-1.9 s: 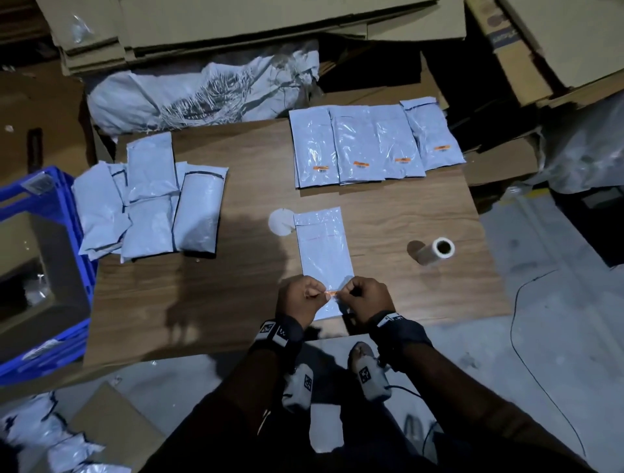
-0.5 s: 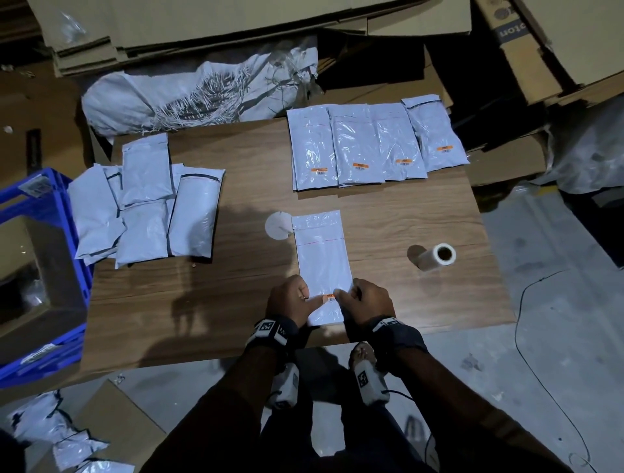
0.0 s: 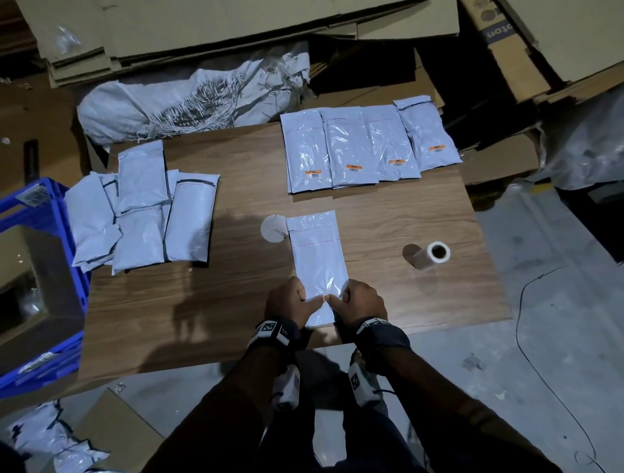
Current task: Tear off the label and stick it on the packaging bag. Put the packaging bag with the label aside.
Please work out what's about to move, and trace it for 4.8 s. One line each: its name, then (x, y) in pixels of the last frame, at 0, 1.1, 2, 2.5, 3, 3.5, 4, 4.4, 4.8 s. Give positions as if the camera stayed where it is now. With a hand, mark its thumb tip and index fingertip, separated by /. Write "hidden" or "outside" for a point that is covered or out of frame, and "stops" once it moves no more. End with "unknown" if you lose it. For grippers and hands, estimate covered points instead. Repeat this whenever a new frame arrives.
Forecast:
white packaging bag: (319, 263) (319, 265) (319, 267) (314, 276) (302, 233) (369, 141) (402, 140) (394, 139) (393, 140)
orange and white barcode label: (326, 298) (325, 299) (324, 298) (324, 305) (308, 259) (377, 165) (413, 158) (401, 160) (402, 158)
left hand: (324, 297)/(299, 301) (322, 298)/(299, 303) (309, 298)/(297, 295) (309, 296)/(298, 291) (287, 254)/(276, 235) (354, 168)/(348, 146) (395, 166)/(394, 146) (385, 172)/(383, 150) (384, 171)/(384, 151)
right hand: (331, 296)/(346, 302) (334, 296)/(351, 306) (333, 294)/(339, 282) (336, 296)/(334, 284) (326, 252)/(338, 231) (397, 160)/(396, 148) (437, 156)/(427, 144) (430, 154)/(417, 150) (433, 148)/(424, 141)

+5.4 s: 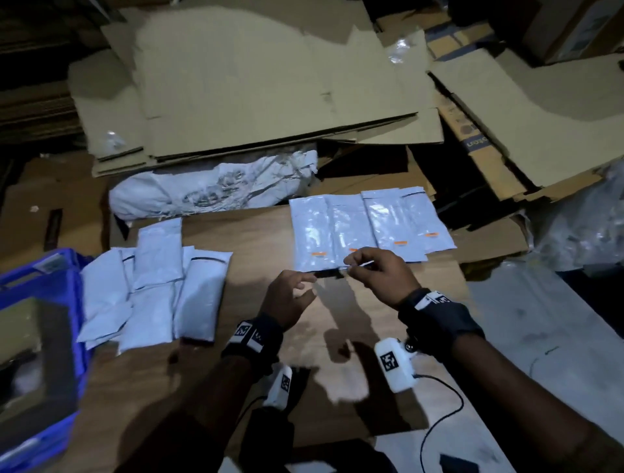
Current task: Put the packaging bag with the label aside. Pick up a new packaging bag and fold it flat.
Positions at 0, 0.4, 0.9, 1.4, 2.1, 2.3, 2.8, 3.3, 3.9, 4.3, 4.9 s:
white packaging bag with black stripe: (202, 295) (202, 295) (200, 292) (247, 324) (313, 373) (315, 372) (316, 370) (315, 369) (314, 380) (325, 352) (328, 352)
left hand: (316, 295)/(317, 284) (188, 315)/(186, 299) (187, 316)/(192, 297) (214, 340)/(224, 336) (289, 368)/(294, 341) (295, 362)/(294, 334) (294, 365)/(290, 337) (295, 365)/(291, 336) (299, 384)/(294, 348) (296, 373)/(306, 347) (311, 357)/(309, 330)
right hand: (350, 269)/(350, 269) (216, 317)/(211, 310) (200, 313)/(214, 294) (262, 350)/(261, 329) (330, 386)/(323, 361) (314, 359)/(313, 330) (309, 359)/(312, 330) (309, 359)/(312, 330) (335, 388)/(329, 347) (345, 372)/(342, 348) (324, 353)/(321, 324)

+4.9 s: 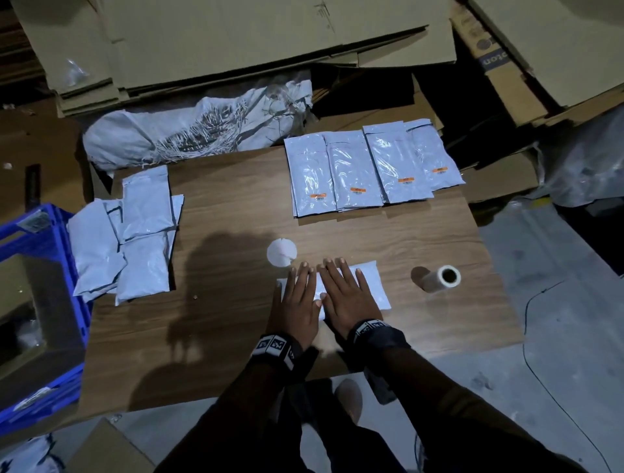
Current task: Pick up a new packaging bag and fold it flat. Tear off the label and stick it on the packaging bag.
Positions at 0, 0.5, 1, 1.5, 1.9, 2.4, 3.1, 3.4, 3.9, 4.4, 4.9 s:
white packaging bag with black stripe: (332, 291) (330, 291) (340, 301) (328, 311) (317, 301) (318, 295) stops
roll of labels: (441, 279) (441, 279) (441, 279) (441, 279) (441, 279) (441, 285) (427, 269) (425, 265) (431, 281) (422, 281) (422, 280)
left hand: (316, 298)/(311, 273) (314, 301)/(311, 270) (315, 310)/(308, 277) (322, 352)/(317, 318) (317, 344)/(306, 312) (385, 335)/(382, 309) (440, 292)/(437, 258) (444, 290)/(430, 256) (433, 283)/(436, 272) (422, 285)/(422, 267) (424, 282)/(424, 264)
right hand: (328, 293)/(324, 266) (336, 289)/(343, 259) (363, 317)/(368, 284) (345, 349)/(342, 313) (351, 335)/(341, 300) (448, 299)/(434, 268) (449, 260)/(447, 261) (449, 271)/(445, 252) (458, 285)/(453, 261) (457, 281)/(453, 251) (451, 286)/(456, 284)

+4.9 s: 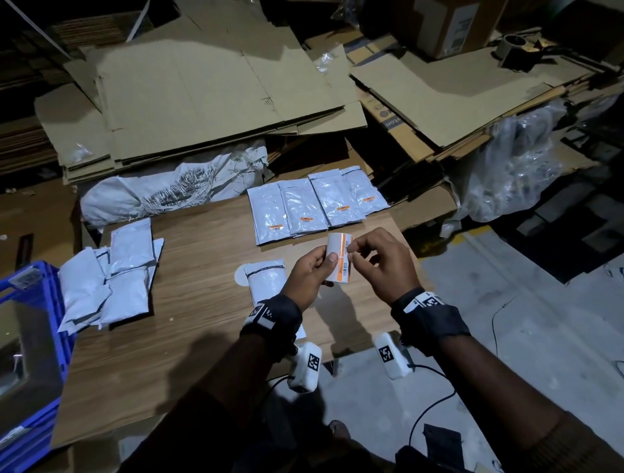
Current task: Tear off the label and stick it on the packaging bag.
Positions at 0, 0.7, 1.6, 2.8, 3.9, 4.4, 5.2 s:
roll of labels: (337, 257) (337, 255) (340, 254) (336, 260) (349, 265) (358, 274) (358, 282)
orange and white barcode label: (344, 245) (345, 240) (349, 238) (343, 243) (383, 222) (401, 251) (366, 261)
left hand: (334, 253)/(339, 247) (334, 254)/(336, 245) (340, 251)/(341, 245) (334, 257)/(338, 250) (348, 264)/(346, 257) (358, 280)/(355, 266) (337, 286)/(341, 269)
right hand: (353, 255)/(354, 251) (350, 253)/(353, 250) (354, 252)/(355, 252) (353, 254)/(355, 255) (392, 231)/(397, 233) (407, 257)/(410, 256) (380, 266)/(373, 263)

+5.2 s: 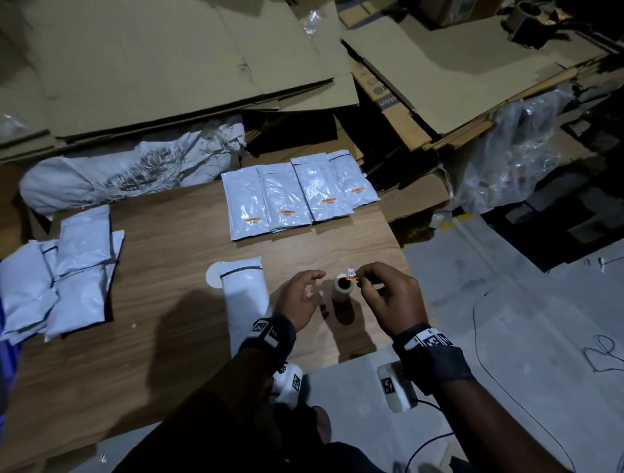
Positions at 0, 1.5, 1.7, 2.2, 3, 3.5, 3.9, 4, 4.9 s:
orange and white barcode label: (351, 275) (185, 327) (196, 323) (232, 321) (243, 327) (244, 328) (244, 328) (245, 329) (236, 329)
left hand: (318, 295)/(323, 275) (212, 318)/(212, 307) (215, 317)/(215, 309) (242, 323)/(233, 309) (247, 338)/(236, 322) (250, 334)/(227, 328) (251, 331)/(227, 327) (251, 333)/(227, 328) (233, 330)/(226, 321)
right hand: (367, 281)/(359, 279) (225, 313)/(223, 296) (236, 314)/(233, 310) (260, 319)/(260, 308) (264, 332)/(266, 320) (264, 333)/(274, 323) (259, 329)/(275, 321) (262, 330)/(276, 321) (257, 324)/(265, 317)

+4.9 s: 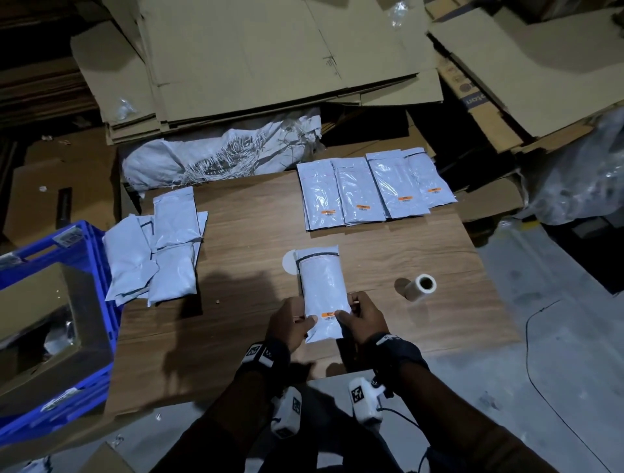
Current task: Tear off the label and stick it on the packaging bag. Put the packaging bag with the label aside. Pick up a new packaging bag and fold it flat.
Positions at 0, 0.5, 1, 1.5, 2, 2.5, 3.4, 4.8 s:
white packaging bag with black stripe: (324, 292) (326, 248) (428, 189) (449, 179) (424, 178) (429, 175) stops
orange and white barcode label: (328, 316) (330, 272) (438, 209) (464, 196) (438, 191) (445, 185) (440, 187) (440, 187)
left hand: (314, 317)/(306, 307) (313, 277)/(304, 265) (415, 216)/(406, 205) (458, 199)/(445, 199) (437, 197)/(422, 178) (427, 191)/(418, 177) (269, 287)/(274, 281) (172, 249)/(169, 239)
right hand: (338, 313)/(345, 308) (337, 271)/(348, 261) (449, 207)/(465, 187) (474, 191)/(479, 177) (449, 192)/(447, 177) (462, 187)/(463, 176) (292, 269)/(297, 269) (182, 239)/(189, 234)

